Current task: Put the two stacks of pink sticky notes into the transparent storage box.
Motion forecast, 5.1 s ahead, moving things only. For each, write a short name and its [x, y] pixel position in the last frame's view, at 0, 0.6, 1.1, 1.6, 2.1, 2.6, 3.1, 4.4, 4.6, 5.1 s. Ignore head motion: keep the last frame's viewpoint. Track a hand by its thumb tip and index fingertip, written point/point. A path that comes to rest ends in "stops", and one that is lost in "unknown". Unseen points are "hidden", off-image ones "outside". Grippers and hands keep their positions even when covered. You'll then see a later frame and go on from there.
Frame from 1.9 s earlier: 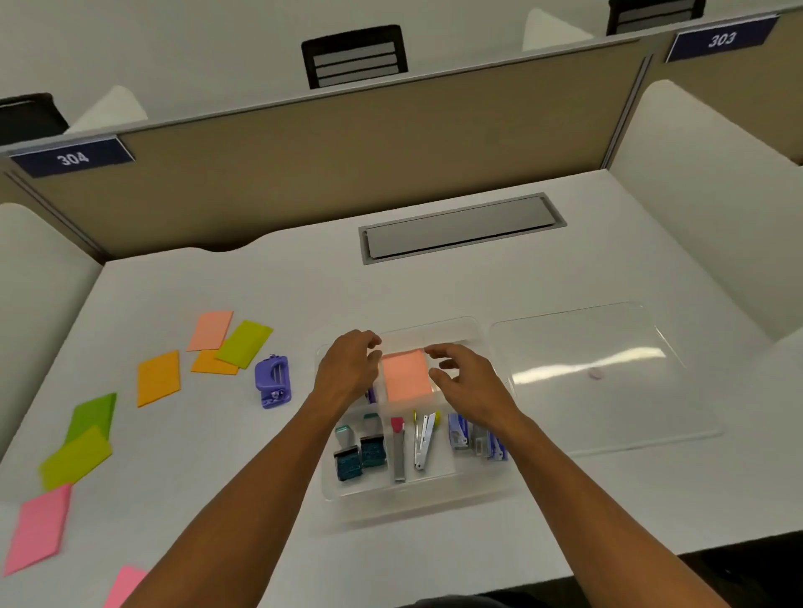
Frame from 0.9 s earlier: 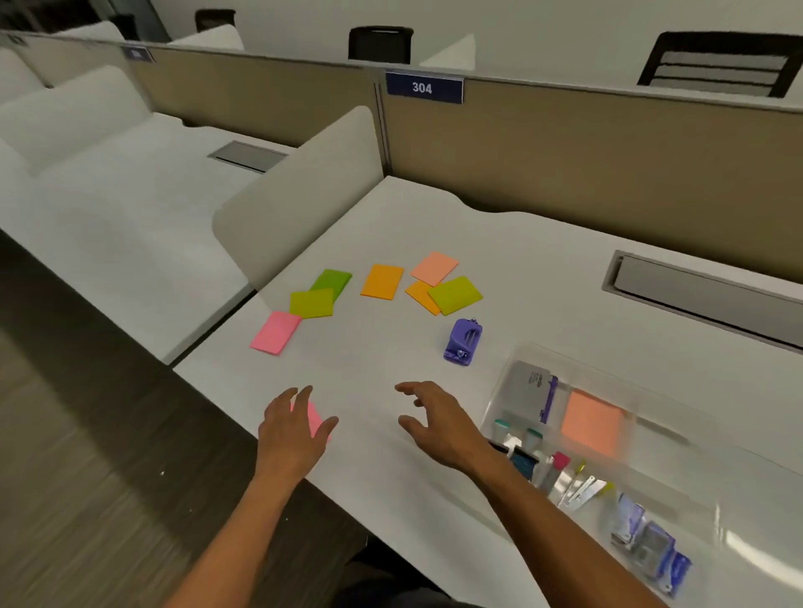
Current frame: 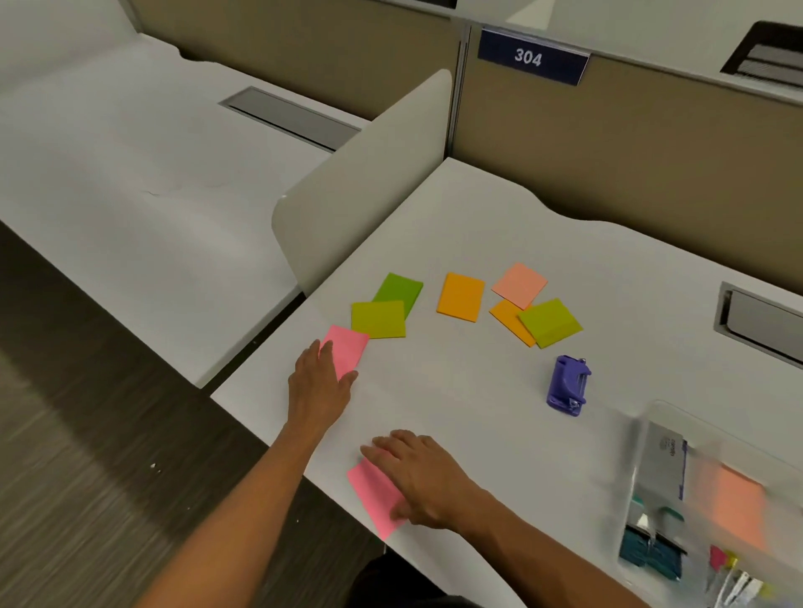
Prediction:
pink sticky note stack: [376, 495] [396, 473] [437, 460] [471, 464] [511, 459] [579, 470] [775, 508] outside stops
pink sticky note stack: [345, 350] [353, 357] [380, 343] [380, 344] [383, 336] [433, 372] [530, 422] [673, 475] [705, 485] [716, 507]
yellow-green sticky note stack: [378, 318] [378, 318] [386, 312] [386, 314] [398, 311] [470, 367] [603, 429] outside outside outside
left hand: [351, 371]/[325, 344] [349, 369]/[327, 319] [373, 336]/[374, 325] [373, 341]/[369, 323] [377, 333]/[367, 337] [435, 371]/[423, 345] [531, 411]/[524, 379] [677, 466]/[663, 434] [711, 477]/[694, 442] [716, 483]/[716, 466]
right hand: [392, 510]/[367, 443] [394, 497]/[407, 435] [442, 472]/[454, 432] [482, 476]/[493, 453] [518, 459]/[524, 445] [584, 458]/[581, 425] [753, 488]/[756, 438] [778, 497]/[765, 463] outside/[774, 483] outside

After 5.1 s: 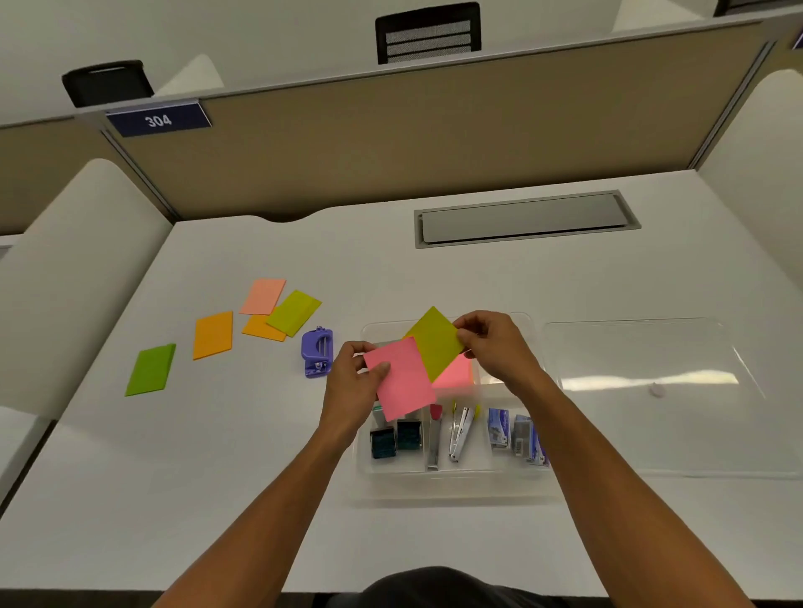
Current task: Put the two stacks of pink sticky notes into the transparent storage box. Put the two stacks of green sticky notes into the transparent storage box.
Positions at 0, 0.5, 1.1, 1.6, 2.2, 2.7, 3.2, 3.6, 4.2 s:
pink sticky note stack: [401, 377] [398, 371] [419, 357] [450, 355] [446, 363] stops
yellow-green sticky note stack: [434, 341] [451, 352] [438, 358] [438, 358] hidden hidden hidden hidden hidden
left hand: [385, 362]/[374, 351] [375, 353]/[380, 338] [397, 338]/[401, 322] [381, 333]/[379, 321] [349, 340]/[349, 330] [275, 361]/[274, 351] [208, 373]/[210, 363] [183, 365]/[180, 356] [179, 364]/[155, 357]
right hand: [461, 332]/[453, 329] [470, 326]/[462, 325] [438, 318]/[431, 321] [467, 333]/[463, 325] [429, 342]/[424, 324] [349, 353]/[346, 339] [299, 358]/[302, 344] [287, 341]/[287, 324] [277, 328]/[284, 299]

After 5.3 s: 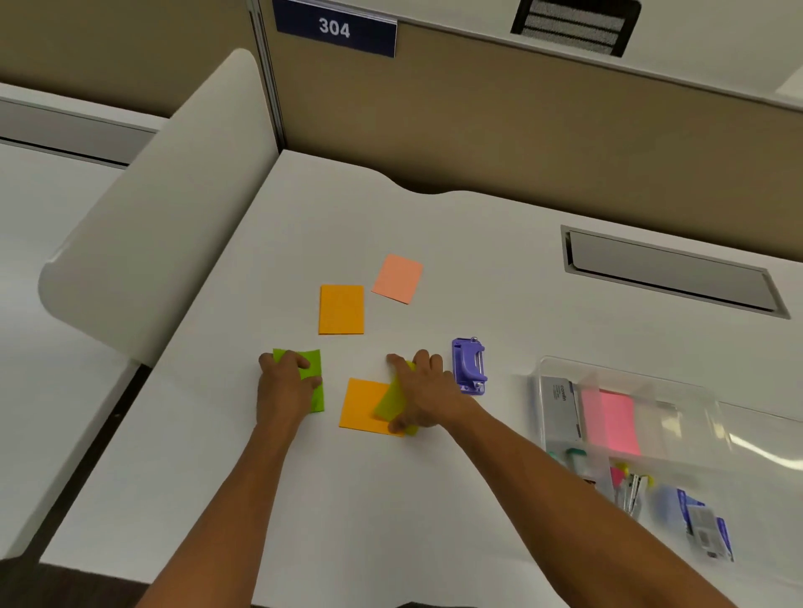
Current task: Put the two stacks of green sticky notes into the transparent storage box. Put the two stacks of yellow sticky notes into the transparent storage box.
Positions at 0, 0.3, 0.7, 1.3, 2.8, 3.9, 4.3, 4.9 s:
green sticky note stack: [302, 379] [322, 395] [400, 387] [606, 401] hidden hidden hidden hidden
yellow-green sticky note stack: [395, 401] [402, 424] [453, 413] [653, 422] [611, 429] [612, 417] stops
yellow-orange sticky note stack: [366, 406] [379, 429] [379, 429] [379, 429] [379, 429] [387, 422] [387, 421] [351, 335]
left hand: [320, 379]/[306, 369] [321, 388]/[325, 376] [392, 389]/[398, 361] [566, 399]/[592, 374] [547, 423]/[545, 412] [409, 447]/[371, 414] [383, 419]/[347, 385] [340, 319]/[328, 315]
right hand: [390, 431]/[393, 356] [405, 443]/[405, 372] [484, 413]/[460, 363] [684, 452]/[690, 403] [658, 424]/[627, 401] [508, 390]/[503, 366] [469, 367]/[464, 345] [422, 321]/[420, 302]

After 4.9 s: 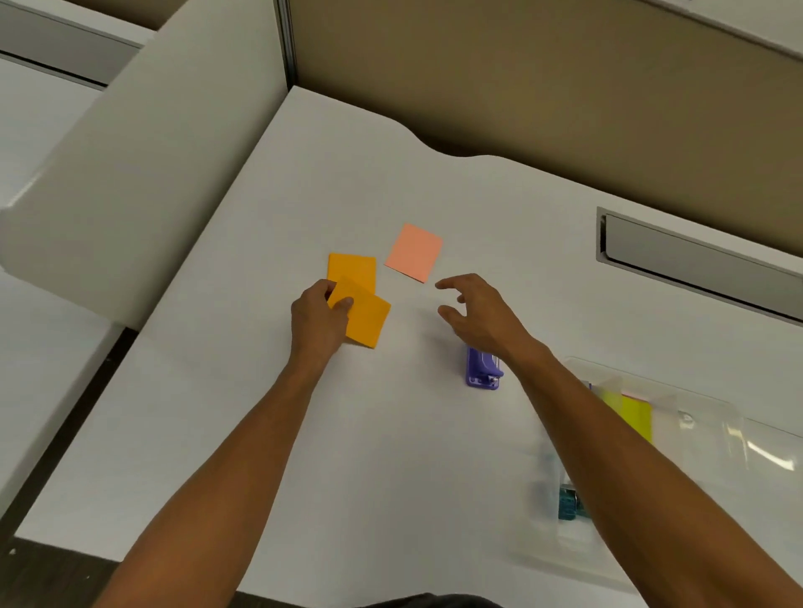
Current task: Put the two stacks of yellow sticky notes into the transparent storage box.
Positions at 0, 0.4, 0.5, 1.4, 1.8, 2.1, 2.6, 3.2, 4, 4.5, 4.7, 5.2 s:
yellow-orange sticky note stack: [360, 313] [375, 320] [377, 322] [365, 344] [387, 355] [432, 369] [572, 427] [641, 478] [651, 464] [633, 447] [636, 446] [667, 428]
yellow-orange sticky note stack: [351, 271] [353, 273] [354, 272] [351, 290] [400, 319] [468, 344] [671, 440] outside outside [797, 509] outside outside
salmon-orange sticky note stack: [414, 252] [408, 251] [406, 252] [426, 291] [482, 325] [579, 356] [688, 407] [635, 424] [697, 485] hidden hidden hidden
left hand: [349, 296]/[336, 289] [367, 308]/[342, 288] [369, 309]/[344, 290] [351, 321]/[339, 300] [375, 342]/[357, 320] [425, 356]/[400, 331] [570, 414]/[540, 382] [641, 469]/[614, 433] [662, 459]/[631, 437] [631, 439]/[621, 444] [634, 433]/[626, 440] [663, 458]/[646, 441]
right hand: [441, 307]/[439, 284] [416, 271]/[422, 231] [410, 269]/[418, 221] [439, 292]/[446, 264] [502, 329]/[504, 306] [622, 371]/[608, 344] [741, 416]/[728, 385] [670, 431]/[655, 385] [732, 412]/[713, 394] [672, 411]/[660, 388] [667, 418]/[653, 391] [696, 414]/[685, 391]

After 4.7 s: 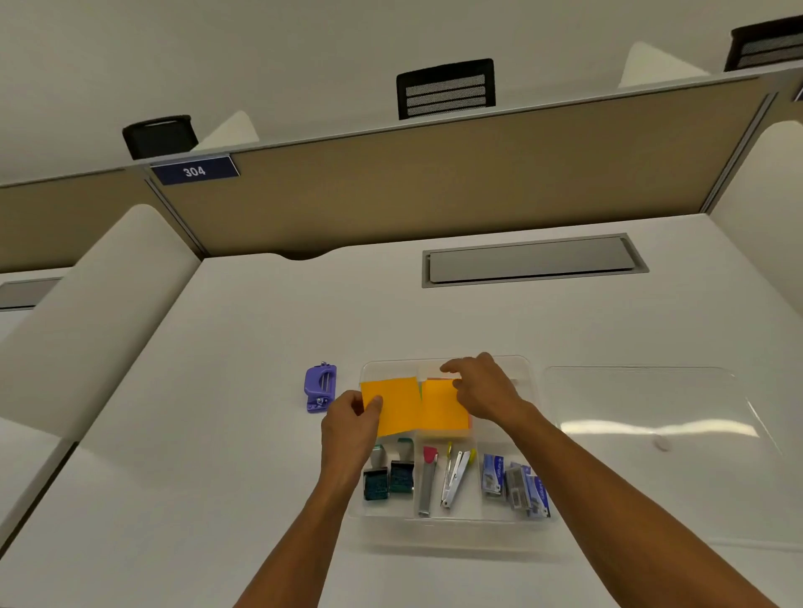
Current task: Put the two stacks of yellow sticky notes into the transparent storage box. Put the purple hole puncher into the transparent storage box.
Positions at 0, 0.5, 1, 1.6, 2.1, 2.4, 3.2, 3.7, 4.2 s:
yellow-orange sticky note stack: [391, 406] [437, 388] [444, 399] stops
purple hole puncher: [320, 386] [320, 386] [320, 386] [320, 386] [320, 386] [320, 387] [315, 389] [385, 380] [496, 385]
left hand: [376, 394]/[373, 402] [423, 411]/[416, 403] [380, 432]/[374, 424] [332, 436]/[323, 422] [313, 444]/[301, 421] [318, 451]/[299, 422] [330, 467]/[307, 430] [332, 456]/[307, 428] [397, 440]/[374, 402]
right hand: [457, 383]/[444, 366] [452, 368]/[451, 355] [450, 373]/[444, 363] [382, 383]/[382, 366] [320, 396]/[325, 380] [310, 396]/[326, 385] [303, 384]/[317, 398] [378, 374]/[381, 394] [486, 381]/[507, 400]

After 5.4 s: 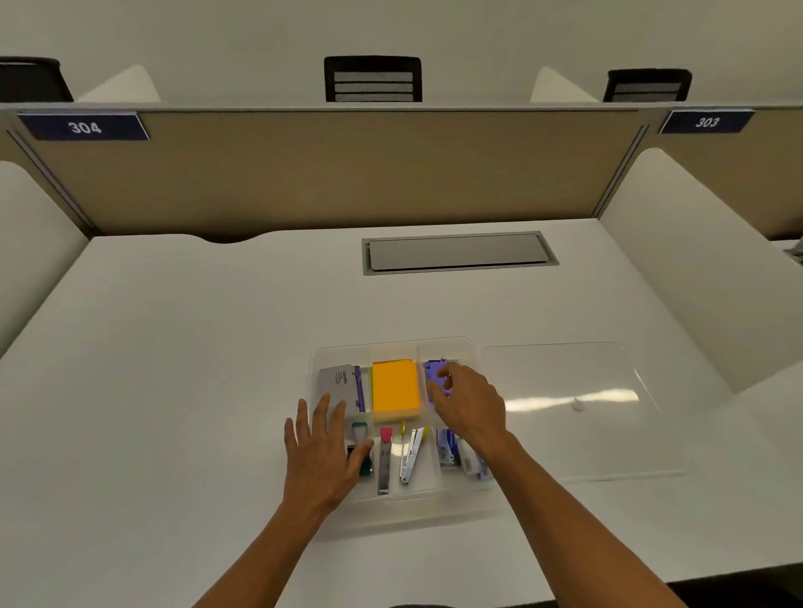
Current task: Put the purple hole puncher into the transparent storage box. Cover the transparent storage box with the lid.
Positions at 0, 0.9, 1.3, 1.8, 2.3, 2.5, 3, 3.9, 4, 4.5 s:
transparent storage box lid: [578, 405] [578, 405] [578, 405] [574, 408] [596, 414] [609, 396] [575, 343] [419, 364] [410, 386] [402, 412]
left hand: [367, 436]/[340, 399] [503, 415]/[486, 364] [560, 427]/[528, 374] [564, 438]/[513, 401] [580, 413]/[530, 381] [565, 391]/[537, 362] [486, 340]/[490, 320] [315, 332]/[304, 312] [312, 355]/[297, 330] [320, 390]/[303, 366]
right hand: [433, 381]/[443, 378] [536, 407]/[553, 388] [590, 425]/[618, 403] [614, 439]/[664, 415] [646, 432]/[686, 417] [674, 420]/[703, 408] [683, 382]/[674, 367] [521, 375]/[526, 349] [507, 392]/[514, 368] [491, 414]/[493, 401]

